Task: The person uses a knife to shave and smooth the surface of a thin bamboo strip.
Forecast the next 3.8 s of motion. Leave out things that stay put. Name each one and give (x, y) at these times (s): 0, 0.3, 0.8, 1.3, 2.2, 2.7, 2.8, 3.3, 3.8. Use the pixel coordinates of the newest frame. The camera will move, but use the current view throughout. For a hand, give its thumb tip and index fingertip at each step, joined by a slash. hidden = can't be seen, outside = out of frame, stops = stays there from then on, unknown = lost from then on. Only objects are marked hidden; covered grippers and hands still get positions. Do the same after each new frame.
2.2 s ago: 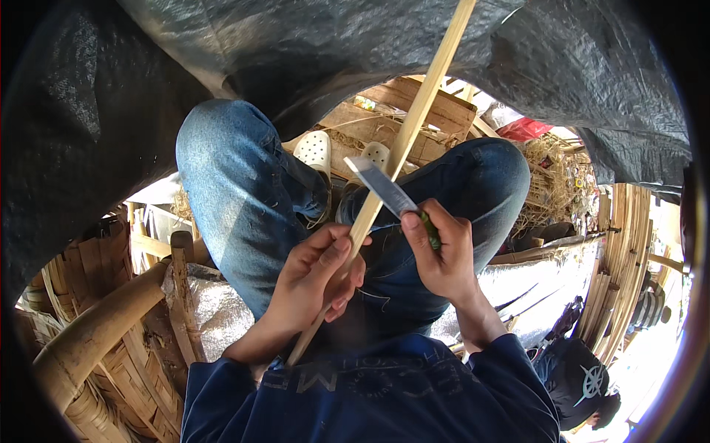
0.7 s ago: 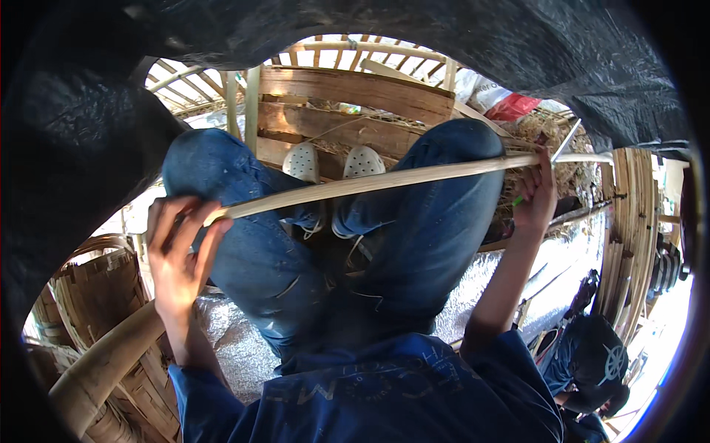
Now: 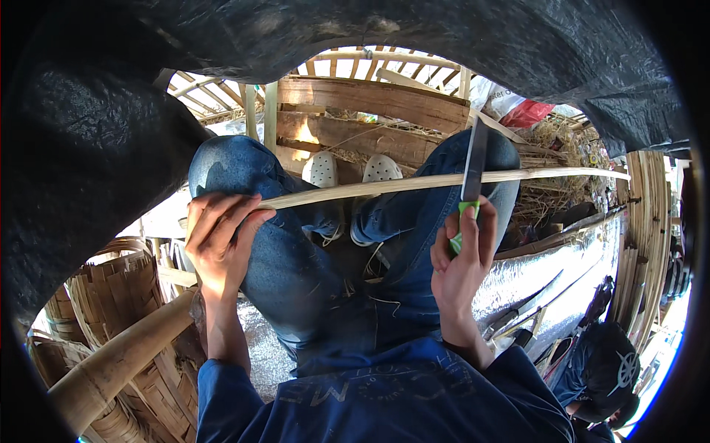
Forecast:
green-handled knife: (470, 188) (461, 193) (453, 192) (360, 217) (478, 188) (392, 199) (364, 198) (481, 186) (341, 205)
right hand: (476, 208)/(471, 196) (460, 207)/(436, 215) (440, 204)/(421, 218) (359, 238)/(353, 254) (465, 202)/(449, 220) (382, 218)/(378, 227) (354, 224)/(355, 235) (464, 200)/(447, 218) (335, 234)/(336, 242)

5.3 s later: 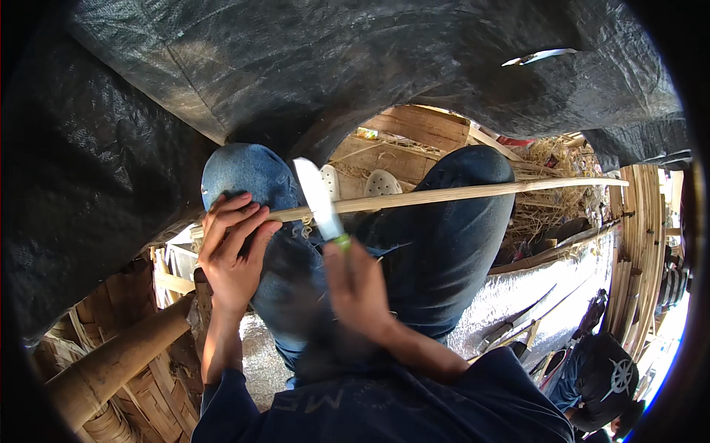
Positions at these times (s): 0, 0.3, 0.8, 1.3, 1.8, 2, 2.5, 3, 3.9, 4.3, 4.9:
long thin bamboo strip: (402, 199) (404, 199) (397, 199) (384, 199) (392, 196) (408, 188) (404, 182) (410, 180) (392, 191) (383, 176) (379, 130)
green-handled knife: (330, 224) (333, 219) (381, 207) (479, 195) (473, 194) (364, 214) (464, 189) (340, 225) (459, 190) (444, 182) (514, 147)
left hand: (276, 226)/(265, 211) (275, 223)/(266, 209) (252, 233)/(243, 216) (252, 235)/(244, 218) (275, 235)/(265, 219) (288, 226)/(282, 209) (282, 227)/(276, 209) (289, 226)/(281, 207) (279, 230)/(274, 217) (283, 230)/(275, 218) (182, 91)/(159, 54)
right hand: (330, 250)/(333, 256) (362, 241)/(364, 238) (372, 233)/(370, 244) (465, 208)/(449, 217) (460, 212)/(447, 224) (363, 235)/(360, 251) (459, 202)/(441, 213) (346, 250)/(347, 245) (432, 216)/(419, 228) (439, 209)/(430, 213) (478, 173)/(489, 179)

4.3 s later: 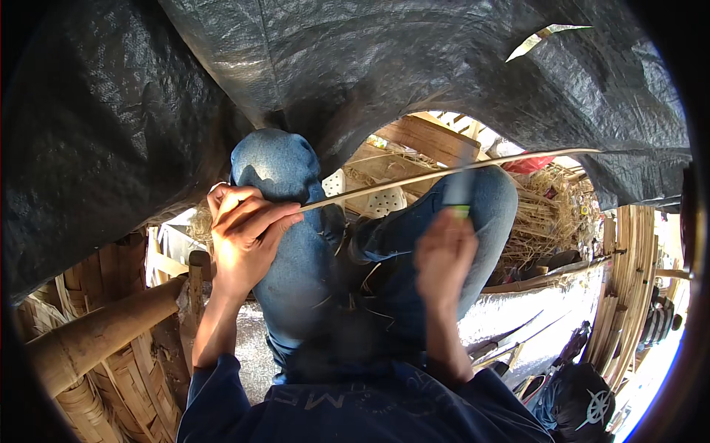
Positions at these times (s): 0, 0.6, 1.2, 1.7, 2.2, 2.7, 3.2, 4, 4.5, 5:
long thin bamboo strip: (405, 182) (421, 136) (657, 118) (645, 152) (385, 130) (268, 177) (374, 180) (381, 194) (382, 196) (375, 200)
green-handled knife: (457, 197) (528, 171) hidden (663, 194) (649, 217) (518, 209) (468, 190) (528, 225) (492, 221) (474, 222)
left hand: (300, 220)/(295, 207) (249, 58)/(229, 17) (475, 121)/(459, 63) (523, 185)/(526, 100) (356, 195)/(305, 164) (145, 161)/(143, 181) (361, 203)/(377, 168) (349, 197)/(339, 180) (359, 196)/(332, 195) (352, 201)/(336, 191)
right hand: (448, 222)/(441, 225) (493, 191)/(501, 198) (661, 117)/(654, 119) unknown

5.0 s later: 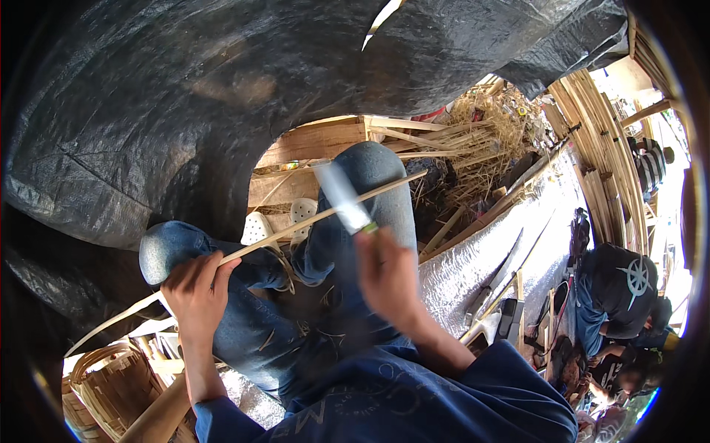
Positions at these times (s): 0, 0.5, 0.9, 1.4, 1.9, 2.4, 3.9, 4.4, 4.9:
long thin bamboo strip: (253, 248) (239, 258) (239, 254) (242, 254) (244, 252) (243, 253) (219, 229) (222, 216) (226, 207)
green-handled knife: (355, 217) (422, 186) (426, 182) (399, 191) (434, 177) (375, 205) (375, 143) (260, 194) (359, 134)
left hand: (234, 260)/(217, 259) (230, 265)/(214, 267) (232, 263)/(215, 267) (236, 265)/(225, 244) (228, 264)/(219, 264) (231, 263)/(219, 263) (202, 247)/(186, 235) (172, 253)/(157, 251) (174, 243)/(160, 242)
right hand: (365, 233)/(372, 251) (407, 206)/(411, 220) (422, 194)/(417, 221) (405, 204)/(404, 225) (440, 188)/(431, 211) (388, 215)/(388, 229) (377, 153)/(378, 181) (276, 204)/(288, 217) (334, 163)/(341, 182)

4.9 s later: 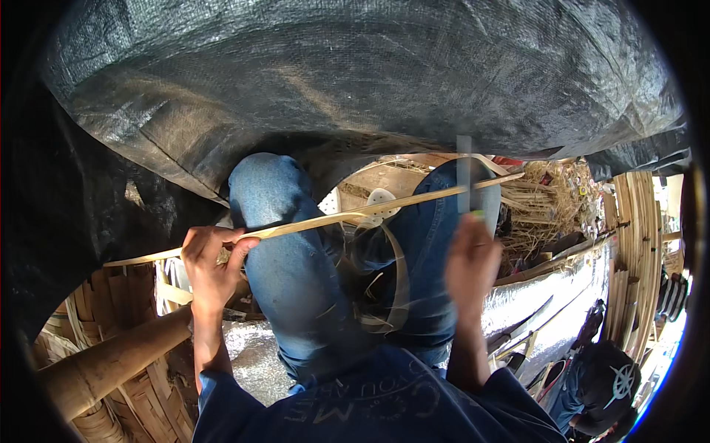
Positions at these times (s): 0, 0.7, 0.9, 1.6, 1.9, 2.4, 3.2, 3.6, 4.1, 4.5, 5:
long thin bamboo strip: (319, 221) (341, 212) (341, 214) (337, 210) (315, 219) (296, 239) (371, 206) (338, 230) (339, 227) (332, 231) (336, 233)
green-handled knife: (468, 202) (414, 214) (477, 206) (456, 201) (439, 205) (394, 225) (372, 232) (481, 213) (314, 259) (355, 240) (472, 222)
left hand: (254, 239)/(238, 234) (248, 239)/(235, 235) (248, 240)/(233, 233) (248, 239)/(234, 231) (251, 247)/(233, 237) (242, 264)/(226, 251) (205, 265)/(201, 255) (243, 260)/(237, 248) (250, 257)/(238, 247) (227, 267)/(212, 255) (252, 264)/(245, 251)
right hand: (439, 222)/(435, 237) (430, 232)/(431, 243) (451, 227)/(445, 242) (435, 228)/(432, 241) (431, 229)/(427, 243) (391, 248)/(388, 263) (391, 252)/(393, 267) (446, 237)/(432, 253) (338, 273)/(341, 273) (374, 255)/(376, 268) (444, 242)/(433, 254)

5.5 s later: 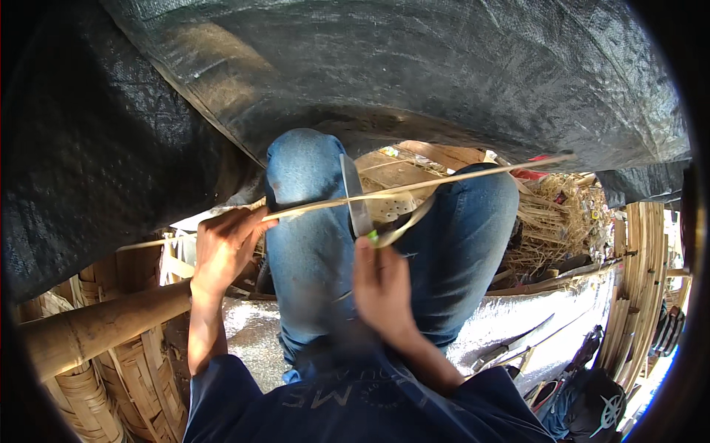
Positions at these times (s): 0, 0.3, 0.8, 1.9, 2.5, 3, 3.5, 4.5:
long thin bamboo strip: (349, 200) (345, 201) (339, 204) (341, 205) (406, 190) (395, 227) (394, 228) (429, 244)
green-handled knife: (362, 221) (367, 217) (398, 201) (451, 201) (555, 213) (543, 226) (554, 238) (521, 244)
left hand: (273, 226)/(267, 211) (278, 228)/(270, 213) (272, 228)/(267, 214) (278, 233)/(268, 218) (233, 234)/(226, 220) (226, 247)/(224, 227) (237, 250)/(233, 240) (366, 262)/(374, 243)
right hand: (381, 236)/(379, 245) (382, 232)/(379, 241) (407, 215)/(404, 241) (432, 219)/(429, 234) (553, 221)/(536, 237) (543, 236)/(525, 252) (553, 246)/(536, 258) (523, 253)/(506, 265)

